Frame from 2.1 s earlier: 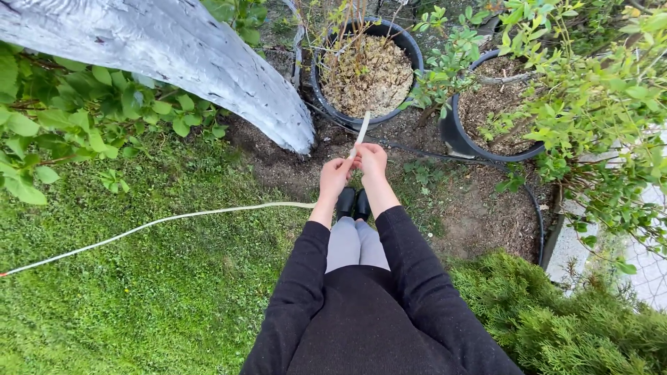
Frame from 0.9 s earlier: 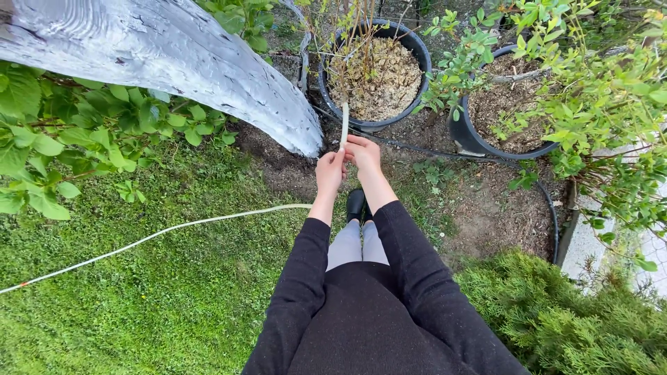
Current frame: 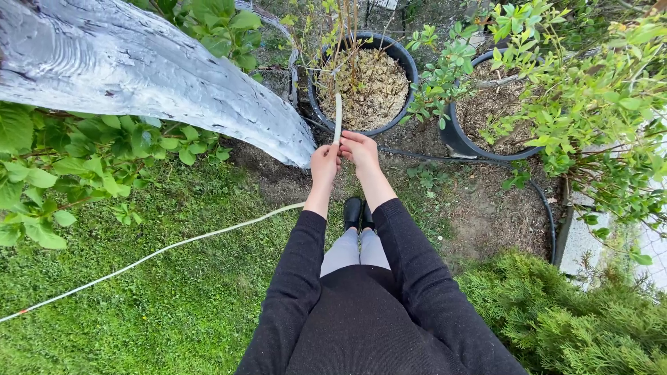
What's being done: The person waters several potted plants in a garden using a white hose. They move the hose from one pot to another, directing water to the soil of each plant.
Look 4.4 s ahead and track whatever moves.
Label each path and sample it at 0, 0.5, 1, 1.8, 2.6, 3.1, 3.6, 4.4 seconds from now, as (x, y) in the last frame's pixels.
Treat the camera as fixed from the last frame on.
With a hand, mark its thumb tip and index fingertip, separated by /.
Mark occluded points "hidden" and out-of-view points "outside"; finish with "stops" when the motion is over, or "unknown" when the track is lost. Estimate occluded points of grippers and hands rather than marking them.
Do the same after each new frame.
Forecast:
white garden hose: (338, 127) (339, 126) (339, 121) (340, 115) (346, 114) (349, 113) (357, 115) (366, 120)
left hand: (335, 142)/(340, 153) (336, 140)/(342, 151) (336, 136)/(341, 147) (337, 132)/(342, 144) (341, 133)/(346, 144) (345, 133)/(349, 143) (350, 137)/(354, 145) (355, 141)/(359, 150)
right hand: (343, 139)/(342, 132) (344, 136)/(342, 130) (343, 132)/(341, 125) (343, 127)/(342, 121) (347, 128)/(346, 123) (350, 128)/(349, 123) (354, 128)/(353, 124) (361, 128)/(359, 130)

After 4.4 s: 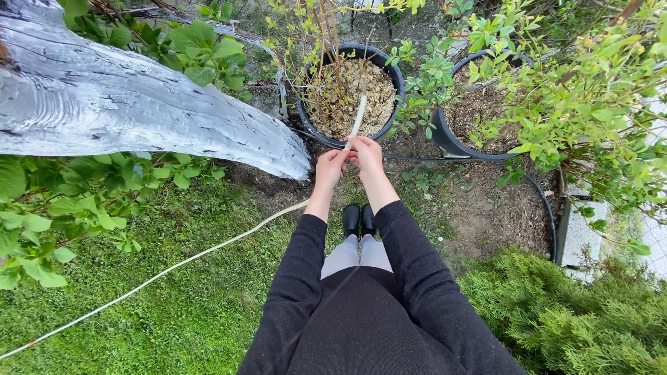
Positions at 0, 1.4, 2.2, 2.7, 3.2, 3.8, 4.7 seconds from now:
white garden hose: (355, 127) (365, 137) (362, 141) (357, 143) (349, 143) (343, 144) (325, 144)
left hand: (346, 149)/(350, 157) (351, 155)/(353, 165) (348, 158)/(348, 170) (343, 161)/(344, 172) (338, 162)/(340, 174) (334, 163)/(337, 176) (321, 165)/(326, 176)
right hand: (351, 136)/(350, 138) (358, 143)/(356, 146) (355, 148)/(353, 148) (351, 151)/(349, 150) (345, 152)/(343, 151) (340, 152)/(338, 152) (325, 151)/(321, 152)

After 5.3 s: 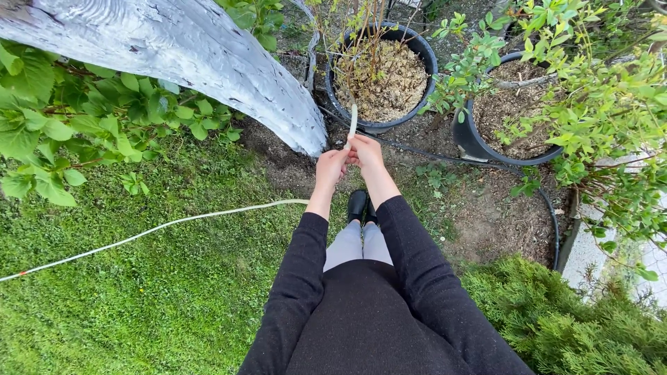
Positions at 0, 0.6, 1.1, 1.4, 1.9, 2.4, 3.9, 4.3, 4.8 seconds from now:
white garden hose: (352, 129) (368, 131) (384, 134) (386, 131) (375, 126) (374, 125) (378, 126) (379, 126) (384, 126)
left hand: (345, 147)/(349, 160) (356, 150)/(355, 163) (369, 150)/(366, 165) (370, 150)/(369, 163) stops
right hand: (350, 136)/(346, 136) (361, 140)/(359, 141) (375, 141)/(374, 143) (378, 140)/(377, 140) (370, 140)/(369, 136) (369, 140)/(368, 137) (371, 138)/(371, 139) stops

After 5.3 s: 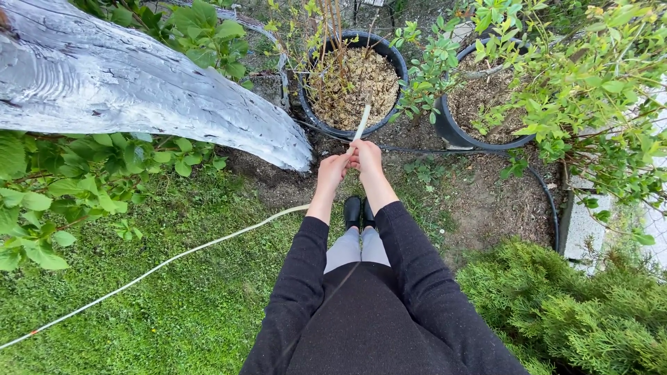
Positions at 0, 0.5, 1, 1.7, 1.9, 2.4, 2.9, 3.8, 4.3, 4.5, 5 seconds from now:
white garden hose: (361, 129) (350, 129) (337, 128) (329, 129) (328, 129) (330, 130) (337, 131) (371, 133) (416, 146) (432, 147) (465, 136)
left hand: (347, 153)/(349, 164) (343, 152)/(345, 164) (332, 149)/(337, 162) (326, 148)/(332, 162) (326, 150)/(331, 162) (327, 151)/(332, 164) (332, 153)/(336, 165) (359, 153)/(361, 166) (397, 162)/(396, 171) (411, 165)/(408, 173) (446, 155)/(438, 161)
right hand: (353, 142)/(353, 145) (347, 141)/(347, 142) (336, 142)/(336, 138) (330, 143)/(329, 138) (329, 143)/(328, 138) (330, 144)/(329, 140) (335, 145)/(334, 142) (364, 144)/(363, 142) (403, 156)/(403, 150) (417, 158)/(417, 152) (450, 145)/(448, 141)

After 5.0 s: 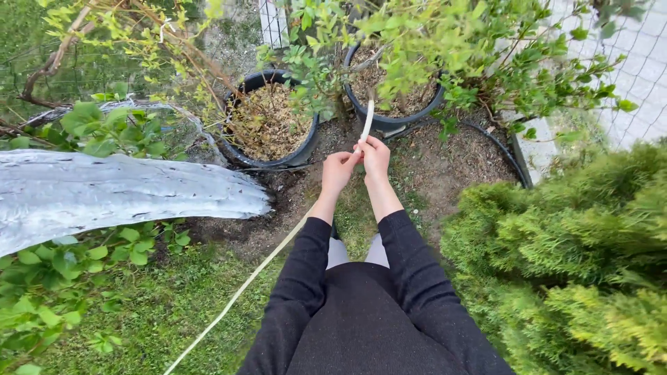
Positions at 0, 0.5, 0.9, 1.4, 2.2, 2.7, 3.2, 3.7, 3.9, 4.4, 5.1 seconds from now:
white garden hose: (367, 126) (403, 106) (424, 84) (429, 78) (431, 81) (431, 96) (431, 87) (431, 88) (431, 88) (432, 82) (431, 82)
left hand: (359, 151)/(358, 159) (398, 131)/(394, 139) (423, 105)/(417, 116) (431, 99)/(425, 110) (429, 100)/(426, 112) (430, 102)/(428, 113) (429, 103)/(426, 115) stops
right hand: (361, 140)/(358, 137) (396, 122)/(392, 120) (419, 102)/(414, 97) (425, 93)/(420, 89) stops

